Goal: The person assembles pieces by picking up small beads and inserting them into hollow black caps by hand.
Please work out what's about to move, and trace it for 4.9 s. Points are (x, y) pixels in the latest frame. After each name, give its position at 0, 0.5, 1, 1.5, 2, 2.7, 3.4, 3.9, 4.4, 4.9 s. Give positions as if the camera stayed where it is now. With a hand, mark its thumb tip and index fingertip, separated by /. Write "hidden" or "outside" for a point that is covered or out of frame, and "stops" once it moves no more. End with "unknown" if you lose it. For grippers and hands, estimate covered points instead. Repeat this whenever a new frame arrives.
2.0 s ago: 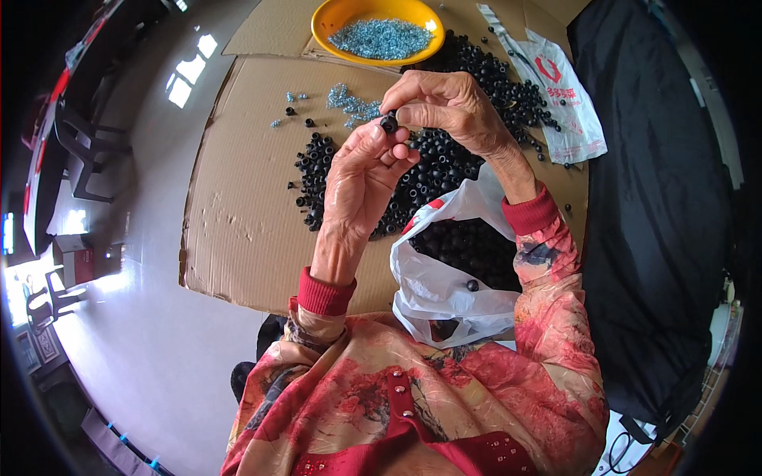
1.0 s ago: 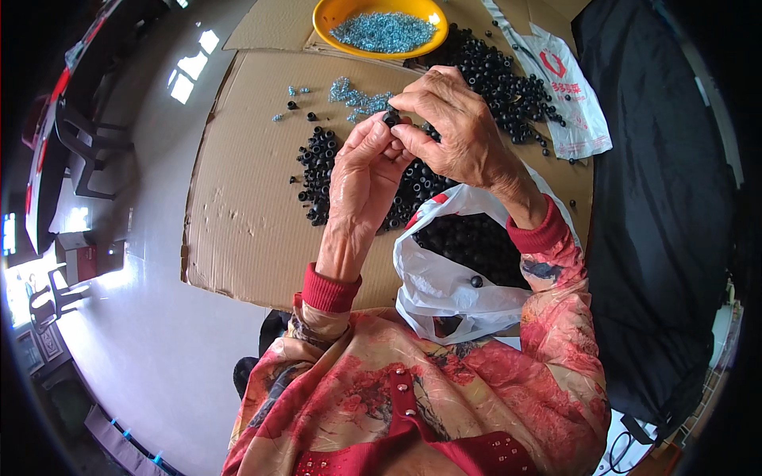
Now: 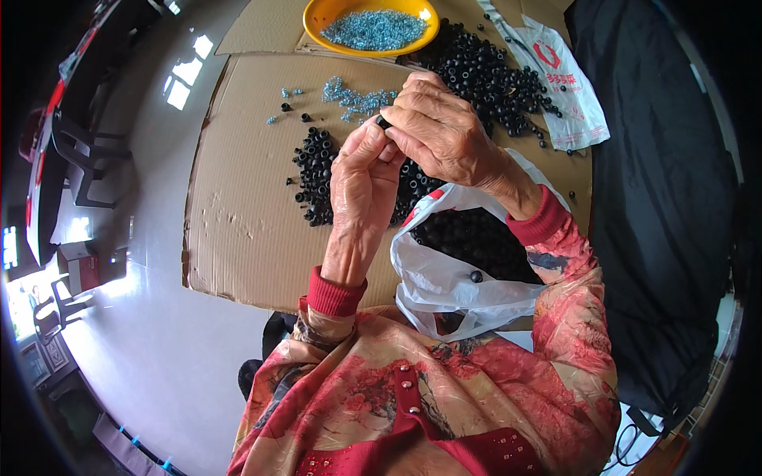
hollow black cap: (382, 121) (470, 186) hidden hidden hidden hidden hidden hidden hidden hidden
hollow black cap: hidden hidden hidden (366, 136) (384, 105) (370, 112) (320, 112) (335, 113) (346, 114) (357, 115)
left hand: (373, 129)/(383, 120) (317, 114)/(335, 106) (309, 116)/(322, 110) (312, 118)/(324, 110) (368, 118)/(370, 101) (354, 114)/(375, 111) (307, 119)/(322, 116) (328, 118)/(332, 115) (334, 120)/(345, 112) (346, 121)/(356, 116)
right hand: (394, 131)/(391, 118) (480, 191)/(480, 175) (414, 112)/(412, 110) (373, 140)/(370, 135) (393, 112)/(382, 102) (378, 122)/(370, 100) (414, 100)/(413, 99) (423, 102)/(416, 103) (419, 101)/(415, 101) (413, 107)/(411, 104)

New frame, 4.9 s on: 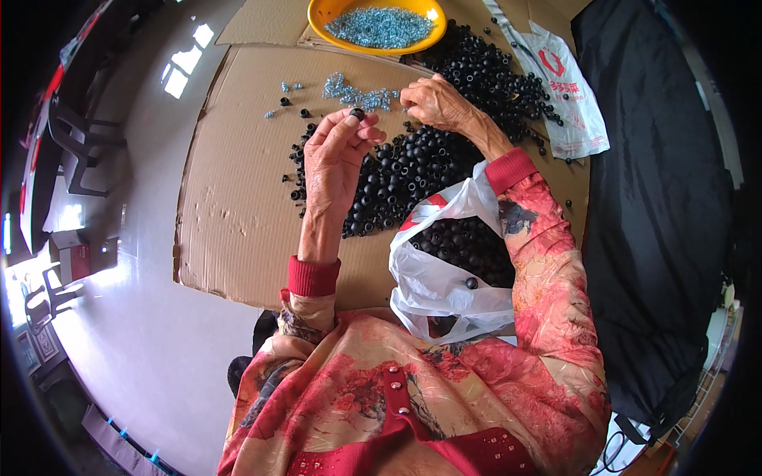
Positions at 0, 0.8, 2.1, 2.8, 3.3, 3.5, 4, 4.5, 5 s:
hollow black cap: (357, 114) (384, 126) (357, 115) (377, 115) (388, 120) (382, 116) (387, 119) stops
small pale blue bead: hidden hidden hidden (371, 107) (379, 110) (378, 107) (385, 109) (387, 111) hidden
left hand: (346, 120)/(356, 115) (380, 132)/(383, 124) (347, 124)/(356, 117) (365, 124)/(374, 115) (375, 127)/(383, 119) (373, 124)/(381, 116) (381, 128)/(384, 120) (384, 129)/(385, 119) (371, 129)/(384, 121)
right hand: (413, 107)/(411, 104) (393, 119)/(403, 115) (401, 108)/(403, 111) (385, 108)/(377, 102) (382, 105)/(380, 104) (384, 103)/(378, 100) (394, 101)/(390, 98) (393, 105)/(395, 99) (391, 112)/(392, 102)

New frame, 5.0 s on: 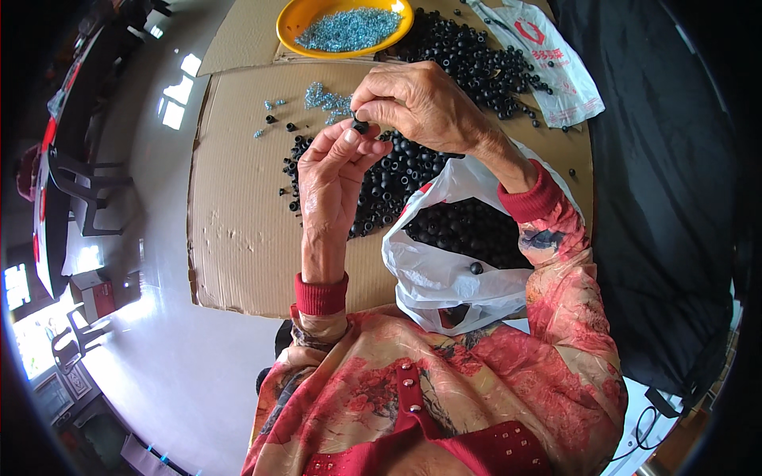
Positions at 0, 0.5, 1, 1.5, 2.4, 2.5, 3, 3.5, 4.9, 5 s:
hollow black cap: (360, 125) (366, 127) (370, 131) (401, 106) hidden hidden hidden hidden hidden hidden
hollow black cap: hidden hidden hidden hidden hidden (411, 109) (380, 108) (356, 116) (326, 123) (326, 122)
left hand: (347, 133)/(359, 122) (350, 135)/(360, 127) (352, 134)/(366, 130) (341, 118)/(357, 113) (311, 125)/(325, 119) (319, 122)/(331, 119) (344, 127)/(354, 122) (342, 125)/(359, 117) (311, 126)/(331, 125) (311, 126)/(331, 124)
right hand: (361, 112)/(361, 103) (375, 133)/(366, 114) (379, 136)/(370, 120) (411, 117)/(406, 97) (413, 91)/(406, 93) (419, 97)/(411, 99) (387, 110)/(377, 101) (366, 120)/(344, 103) (395, 114)/(394, 118) (395, 107)/(394, 111)

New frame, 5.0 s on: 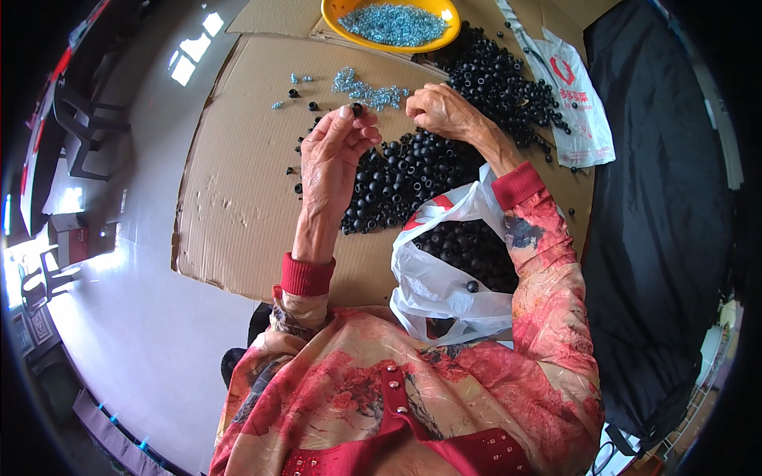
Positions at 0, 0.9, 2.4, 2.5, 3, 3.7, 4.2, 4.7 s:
hollow black cap: (356, 109) (358, 114) (387, 118) (389, 116) (384, 113) (370, 107) (357, 109) (372, 109)
left hand: (341, 109)/(361, 113) (344, 116)/(363, 118) (366, 117)/(393, 119) (369, 116)/(397, 118) (367, 113)/(394, 116) (349, 107)/(372, 102) (342, 112)/(361, 104) (356, 112)/(376, 99)
right hand: (420, 111)/(418, 114) (416, 91)/(414, 91) (397, 85)/(388, 80) (396, 89)/(387, 84) (401, 101)/(393, 97) (381, 105)/(373, 94) (414, 119)/(419, 119) (410, 89)/(400, 89)

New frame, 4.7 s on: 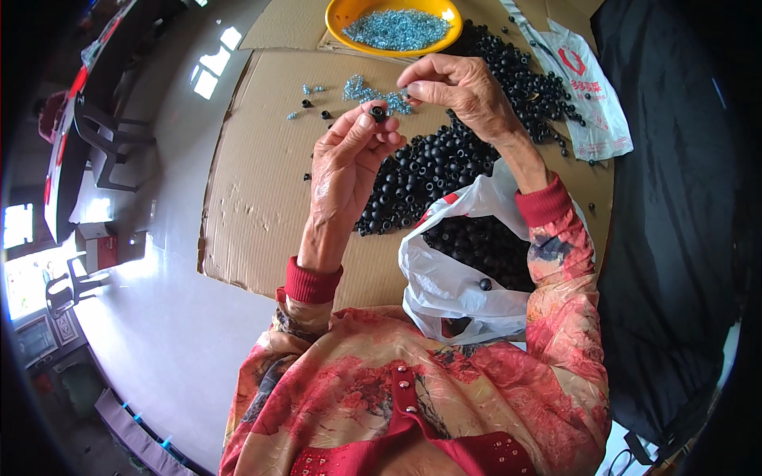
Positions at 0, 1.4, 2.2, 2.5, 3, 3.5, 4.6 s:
hollow black cap: (377, 113) (423, 115) (428, 114) (427, 111) (434, 115) (452, 131) (441, 147)
small pale blue bead: (404, 92) (431, 107) (436, 106) (437, 103) (439, 104) hidden hidden
left hand: (362, 116)/(381, 103) (408, 118)/(421, 110) (415, 120)/(428, 108) (411, 117)/(425, 110) (412, 121)/(429, 108) (435, 135)/(451, 122) (429, 148)/(448, 136)
right hand: (413, 91)/(404, 92) (436, 110)/(435, 105) (442, 108)/(435, 103) (444, 107)/(440, 102) (453, 113)/(457, 101) (459, 149)/(464, 118) (454, 154)/(453, 137)

